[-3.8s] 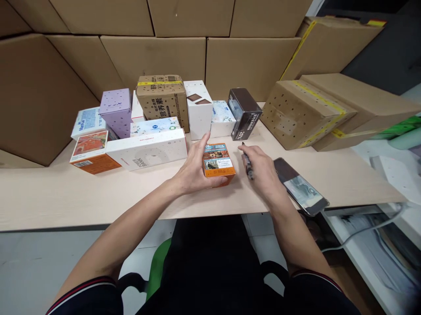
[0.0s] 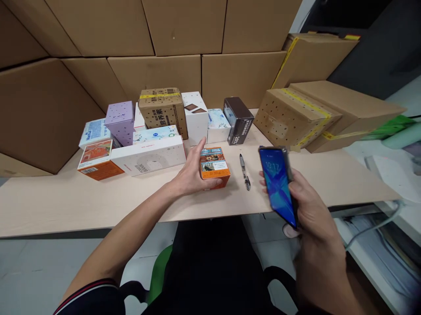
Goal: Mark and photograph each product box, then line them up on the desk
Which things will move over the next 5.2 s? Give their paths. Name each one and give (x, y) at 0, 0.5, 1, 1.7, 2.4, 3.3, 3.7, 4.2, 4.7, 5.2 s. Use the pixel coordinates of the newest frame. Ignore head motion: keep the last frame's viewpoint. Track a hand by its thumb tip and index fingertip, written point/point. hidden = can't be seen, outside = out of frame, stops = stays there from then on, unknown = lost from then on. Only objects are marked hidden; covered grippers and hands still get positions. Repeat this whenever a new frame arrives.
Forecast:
small orange box: (214, 167) (215, 168) (212, 162) (261, 131) stops
smartphone: (279, 187) (277, 182) (290, 192) stops
dark brown snack box: (238, 120) (238, 120) (238, 120) (238, 120) (234, 118) (215, 166) (221, 173) (222, 172) (224, 172) (220, 164)
left hand: (220, 183)/(205, 135) (218, 181)/(207, 136) (224, 179)/(200, 140) (217, 175)/(216, 151) (213, 172)/(217, 155) (198, 147)/(197, 137) (199, 149)/(205, 148) (203, 152)/(205, 153) (202, 151)/(200, 160) (196, 144)/(194, 168)
right hand: (283, 177)/(271, 165) (269, 187)/(278, 167) (213, 185)/(214, 158) (258, 142)/(273, 124) (234, 123)/(246, 107) (236, 166)/(241, 146) (245, 163)/(241, 152) (249, 163)/(246, 151) (240, 181)/(247, 148) (237, 172)/(239, 157)

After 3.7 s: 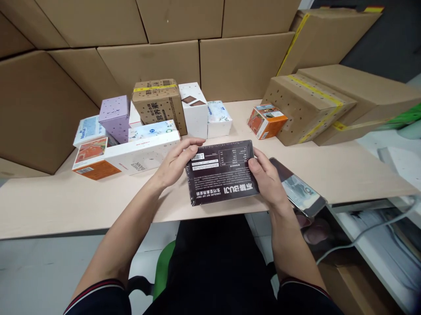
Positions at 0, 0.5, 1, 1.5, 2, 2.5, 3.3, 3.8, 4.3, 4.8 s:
black pen: hidden hidden hidden hidden hidden (254, 168) (292, 172) (268, 149) (264, 151) (263, 151)
dark brown snack box: (222, 172) (223, 170) (225, 170) (221, 162) (219, 161) (217, 157) (219, 169) stops
left hand: (198, 145)/(205, 144) (202, 149)/(204, 149) (201, 147)/(200, 157) (195, 139)/(193, 165) (184, 134)/(195, 140) (198, 173)/(198, 149) (196, 169)/(202, 147) (208, 167)/(206, 150) stops
right hand: (248, 159)/(243, 147) (253, 159)/(249, 146) (242, 179)/(250, 143) (239, 169)/(242, 152) (240, 164)/(242, 160) (249, 166)/(247, 157) (282, 160)/(293, 163) (240, 146)/(241, 145) (235, 148)/(235, 146) (235, 148)/(235, 147)

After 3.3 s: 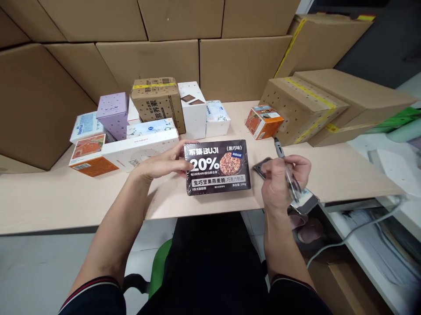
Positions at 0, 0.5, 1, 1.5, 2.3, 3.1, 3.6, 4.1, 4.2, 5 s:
smartphone: (293, 191) (293, 191) (293, 191) (293, 191) (293, 191) (278, 179) (282, 175) (259, 176) (234, 177) (221, 167)
black pen: (287, 171) (257, 149) (249, 151) (249, 150) (260, 169) (243, 179) stops
dark brown snack box: (217, 166) (222, 166) (221, 165) (222, 165) (218, 160) (218, 157) (218, 157) (217, 158) (204, 158) (198, 162)
left hand: (195, 167)/(200, 145) (206, 165)/(204, 148) (206, 164)/(205, 147) (206, 165)/(205, 147) (202, 161)/(200, 140) (201, 155)/(194, 135) (202, 155)/(195, 136) (202, 155)/(196, 136) (203, 155)/(197, 135) (202, 157)/(199, 136)
right hand: (277, 159)/(288, 162) (238, 145)/(239, 144) (232, 146)/(232, 145) (233, 147)/(232, 146) (260, 165)/(252, 152) (269, 184)/(285, 164) (273, 180)/(287, 164) (278, 159)/(237, 153) (248, 159)/(213, 158) (238, 152)/(206, 154)

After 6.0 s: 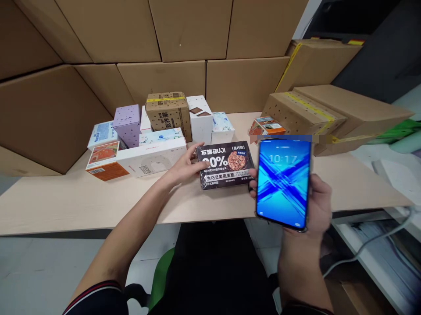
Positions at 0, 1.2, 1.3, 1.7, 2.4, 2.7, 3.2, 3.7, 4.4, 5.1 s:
smartphone: (284, 183) hidden hidden (297, 189) stops
dark brown snack box: (226, 164) (239, 176) (240, 175) (284, 117) (253, 126) stops
blue and white tissue pack: (222, 127) (222, 127) (222, 127) (222, 127) (222, 127) (219, 127) (221, 130) (239, 162) (222, 172) (223, 169)
left hand: (210, 163)/(204, 143) (211, 179)/(214, 150) (211, 180)/(214, 150) (211, 164)/(207, 134) (218, 175)/(221, 169) (218, 177)/(222, 172) (217, 176)/(220, 172) (202, 148)/(203, 141) (207, 155)/(207, 164) (202, 155)/(201, 150)
right hand: (308, 172)/(268, 161) (267, 182)/(271, 149) (262, 187)/(267, 151) (281, 141)/(311, 128) (246, 136)/(266, 112) (212, 144)/(214, 127) (220, 139)/(223, 127) (262, 167)/(257, 154) (241, 169)/(245, 155) (245, 171)/(246, 162)

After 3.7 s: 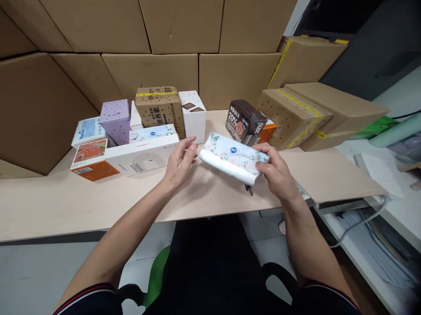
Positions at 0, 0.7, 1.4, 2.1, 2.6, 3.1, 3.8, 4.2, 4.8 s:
black pen: (249, 188) (249, 188) (249, 188) (249, 188) (262, 174) (279, 154) (261, 159) (266, 160) (262, 160)
blue and white tissue pack: (234, 158) (217, 169) (218, 166) (223, 170) (225, 173) (224, 174) (226, 175) stops
left hand: (196, 145)/(197, 138) (201, 152)/(201, 162) (196, 152)/(195, 147) (203, 153)/(194, 170) (213, 177)/(214, 181) (218, 196)/(229, 183) (219, 197)/(230, 186) (218, 194)/(230, 186) (218, 194)/(230, 187)
right hand: (256, 163)/(251, 150) (235, 166)/(239, 152) (239, 168)/(240, 159) (252, 160)/(247, 160) (247, 179)/(247, 180) (283, 147)/(269, 142) (237, 152)/(239, 156) (243, 153)/(245, 165) (238, 154)/(241, 165)

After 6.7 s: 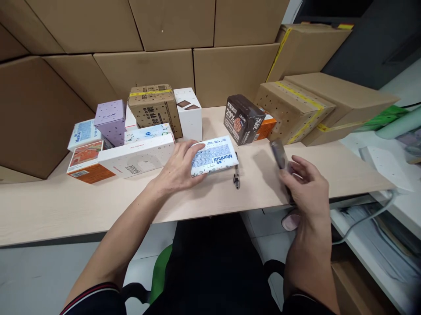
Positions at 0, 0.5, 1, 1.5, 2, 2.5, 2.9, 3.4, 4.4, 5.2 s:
smartphone: (283, 168) (221, 179) (216, 173) (216, 173) (215, 173) (253, 176) (285, 174) (280, 170) (296, 183) (296, 183)
blue and white tissue pack: (213, 156) (195, 161) (193, 160) (193, 160) (193, 160) (212, 161) (216, 159) (216, 161) (230, 130) (212, 122)
left hand: (205, 173)/(205, 146) (207, 178)/(206, 148) (205, 177)/(207, 148) (206, 178)/(208, 150) (203, 173)/(207, 150) (207, 176)/(209, 149) (206, 176)/(209, 148) (207, 178)/(210, 149) (201, 163)/(199, 138) (200, 165)/(203, 162)
right hand: (277, 170)/(288, 157) (236, 164)/(201, 168) (233, 160)/(200, 160) (232, 160)/(202, 160) (233, 161)/(201, 162) (272, 164)/(237, 158) (282, 180)/(287, 162) (266, 179)/(274, 155) (238, 145)/(250, 121) (206, 124)/(216, 120)

